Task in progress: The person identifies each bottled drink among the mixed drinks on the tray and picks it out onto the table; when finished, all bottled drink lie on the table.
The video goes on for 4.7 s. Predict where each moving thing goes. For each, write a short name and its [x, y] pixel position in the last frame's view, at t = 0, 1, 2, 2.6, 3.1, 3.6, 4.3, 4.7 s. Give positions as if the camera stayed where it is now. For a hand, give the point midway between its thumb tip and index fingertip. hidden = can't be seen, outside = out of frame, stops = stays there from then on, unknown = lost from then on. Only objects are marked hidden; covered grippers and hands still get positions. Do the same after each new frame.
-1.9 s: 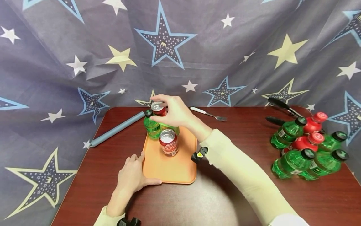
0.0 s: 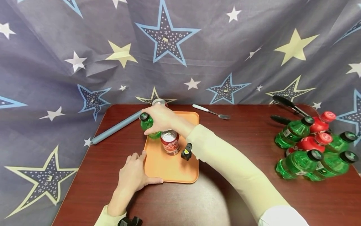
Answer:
green soda bottle with black cap: [151, 126] [168, 100] [229, 104] [251, 114] [266, 127] [276, 134] [276, 140] [277, 142]
right hand: [139, 125] [158, 98] [219, 101] [242, 112] [257, 126] [269, 133] [271, 139] [272, 141]

